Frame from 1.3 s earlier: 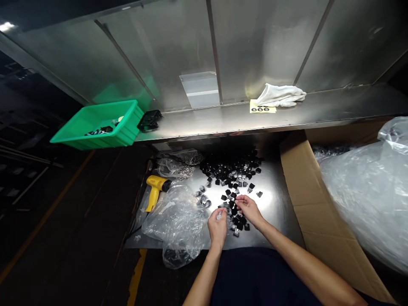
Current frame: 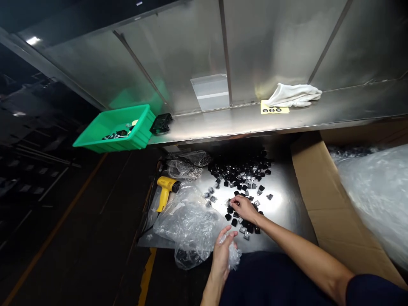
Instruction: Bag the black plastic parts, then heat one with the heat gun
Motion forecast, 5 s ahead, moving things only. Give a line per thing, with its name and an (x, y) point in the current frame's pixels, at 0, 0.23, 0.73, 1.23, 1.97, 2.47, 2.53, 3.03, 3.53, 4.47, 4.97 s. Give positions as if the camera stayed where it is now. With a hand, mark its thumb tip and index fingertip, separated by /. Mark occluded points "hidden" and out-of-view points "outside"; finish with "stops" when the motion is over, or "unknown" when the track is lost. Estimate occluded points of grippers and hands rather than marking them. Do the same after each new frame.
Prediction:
bunch of small clear wrappers: (232, 253) (235, 238) (236, 239) (233, 234) (229, 228) (234, 232) (234, 233) (235, 233) (223, 237) (200, 244) hidden
small black plastic part: (231, 203) (239, 210) (237, 216) (241, 215) hidden hidden hidden hidden hidden hidden hidden
small black plastic part: hidden hidden hidden hidden (235, 199) (238, 208) (238, 210) (242, 215) hidden hidden hidden
left hand: (233, 231)/(230, 226) (237, 221)/(234, 217) (233, 217)/(236, 217) (235, 218)/(234, 219) (235, 222)/(234, 228) (232, 214)/(232, 213) (232, 213)/(234, 213) (235, 216)/(236, 215) (245, 221)/(247, 217) (202, 231)/(203, 231) (208, 224)/(205, 212)
right hand: (232, 203)/(231, 205) (241, 207)/(240, 208) (247, 207)/(247, 208) (249, 210)/(247, 211) (236, 199)/(237, 200) (241, 202)/(241, 206) (242, 204)/(242, 207) (246, 207)/(245, 211) (255, 204)/(255, 203) (227, 232)/(225, 217) (212, 225)/(209, 229)

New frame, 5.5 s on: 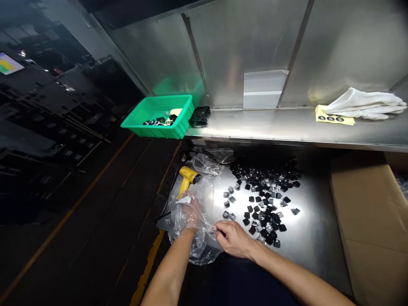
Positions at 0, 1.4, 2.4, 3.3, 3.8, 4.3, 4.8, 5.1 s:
large clear plastic bag: (194, 223) (201, 219) (205, 218) stops
bunch of small clear wrappers: hidden hidden hidden hidden (270, 231) (268, 214) (282, 235) (281, 235)
small black plastic part: hidden (264, 220) (258, 230) (283, 242) (305, 242) (299, 226) (288, 223) (285, 224)
left hand: (198, 203)/(199, 195) (214, 196)/(201, 195) (249, 238)/(248, 228) (280, 240)/(275, 236) (275, 231)/(270, 227) (271, 215)/(273, 208) (286, 224)/(283, 222) (282, 224)/(280, 221)
right hand: (220, 233)/(219, 240) (262, 222)/(262, 217) (259, 236)/(259, 226) (291, 245)/(289, 245) (305, 229)/(298, 230) (306, 230)/(298, 221) (293, 225)/(288, 218) (291, 225)/(290, 226)

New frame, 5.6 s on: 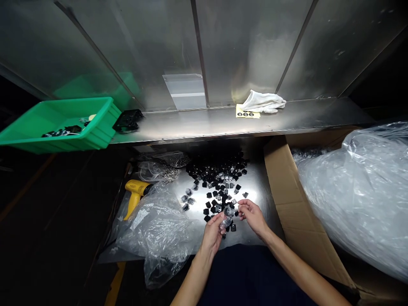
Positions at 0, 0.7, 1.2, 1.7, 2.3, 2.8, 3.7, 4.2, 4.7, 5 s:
bunch of small clear wrappers: (225, 223) (217, 216) (214, 253) (204, 252) (222, 231) (220, 231) (218, 258) (203, 249) (218, 232) (220, 235)
small black plastic part: (191, 201) (191, 201) (191, 201) (201, 206) (227, 212) (223, 216) hidden hidden hidden hidden
small black plastic part: (186, 207) (186, 207) (186, 207) (186, 207) (186, 207) (186, 207) (186, 207) (200, 209) (224, 218) (228, 216)
left hand: (224, 214)/(224, 214) (218, 210)/(218, 210) (218, 242)/(213, 248) (199, 234)/(207, 237) (219, 216)/(225, 216) (218, 216)/(222, 219) (218, 243)/(219, 255) (205, 242)/(205, 233) (219, 220)/(221, 217) (221, 220)/(224, 221)
right hand: (239, 206)/(238, 204) (241, 204)/(240, 203) (199, 206)/(197, 200) (202, 210)/(201, 205) (230, 210)/(229, 214) (226, 218)/(224, 212) (194, 213)/(190, 205) (201, 211)/(201, 211) (228, 217)/(231, 217) (230, 207)/(232, 209)

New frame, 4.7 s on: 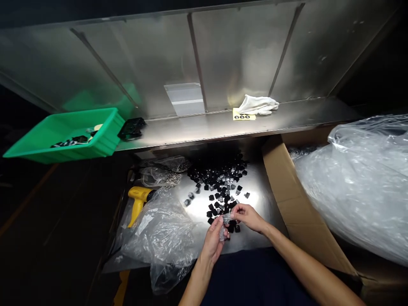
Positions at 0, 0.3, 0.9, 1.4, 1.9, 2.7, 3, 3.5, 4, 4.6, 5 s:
bunch of small clear wrappers: (222, 232) (225, 234) (218, 218) (222, 216) (222, 223) (221, 236) (225, 231) (220, 230) (222, 227) (222, 225) (220, 223)
small black plastic part: (228, 218) (232, 216) (229, 207) hidden hidden hidden hidden hidden hidden hidden hidden
small black plastic part: (198, 190) (198, 190) (198, 190) (198, 190) (194, 192) (224, 219) (229, 214) (226, 214) (226, 213) (225, 209) (232, 210)
left hand: (223, 220)/(225, 217) (225, 219)/(228, 221) (223, 210)/(219, 208) (227, 207)/(222, 211) unknown
right hand: (231, 216)/(235, 216) (233, 206)/(235, 208) (236, 204)/(236, 205) (238, 205)/(237, 206) (196, 199)/(190, 195) (224, 225)/(227, 224) (232, 215)/(234, 214) (229, 207)/(230, 209) (231, 211)/(229, 211) (229, 216)/(230, 207) (231, 211)/(232, 206)

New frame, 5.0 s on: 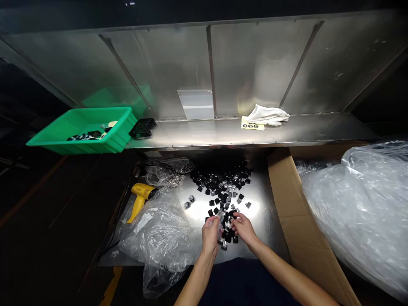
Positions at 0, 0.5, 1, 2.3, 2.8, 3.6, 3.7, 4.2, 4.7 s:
bunch of small clear wrappers: (219, 230) (205, 266) (209, 254) (212, 231) (206, 220) (202, 271) (202, 279) (217, 245) (217, 243)
small black plastic part: (191, 199) (190, 200) (209, 217) (223, 217) hidden hidden hidden hidden hidden
small black plastic part: (187, 205) (187, 205) (187, 205) (187, 205) (187, 205) (189, 205) (197, 208) (220, 227) (225, 224)
left hand: (220, 216)/(218, 219) (209, 252)/(208, 248) (204, 233)/(209, 230) (217, 222)/(215, 223) (216, 217)/(212, 219) unknown
right hand: (231, 219)/(232, 214) (192, 206)/(186, 200) (209, 222)/(210, 221) (238, 208)/(238, 211) (240, 210)/(239, 213) (189, 212)/(186, 209) (192, 213)/(191, 209) (219, 233)/(218, 225) (230, 220)/(230, 221)

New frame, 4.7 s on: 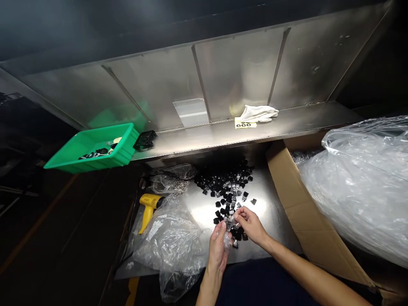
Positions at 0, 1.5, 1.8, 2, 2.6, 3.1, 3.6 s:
large clear plastic bag: (171, 244) (171, 244) (172, 244) (167, 250) (162, 260) (162, 264) (150, 264)
bunch of small clear wrappers: (226, 239) (212, 256) (181, 253) hidden hidden hidden hidden
left hand: (226, 223)/(226, 221) (204, 243)/(212, 247) (188, 244)/(186, 240) (182, 235)/(167, 231) (163, 252)/(152, 239) outside/(151, 292) outside
right hand: (235, 215)/(236, 217) (234, 218)/(233, 215) (203, 237)/(198, 227) (195, 235)/(190, 237) (181, 221)/(178, 223) (179, 208)/(182, 208) (195, 263)/(190, 208)

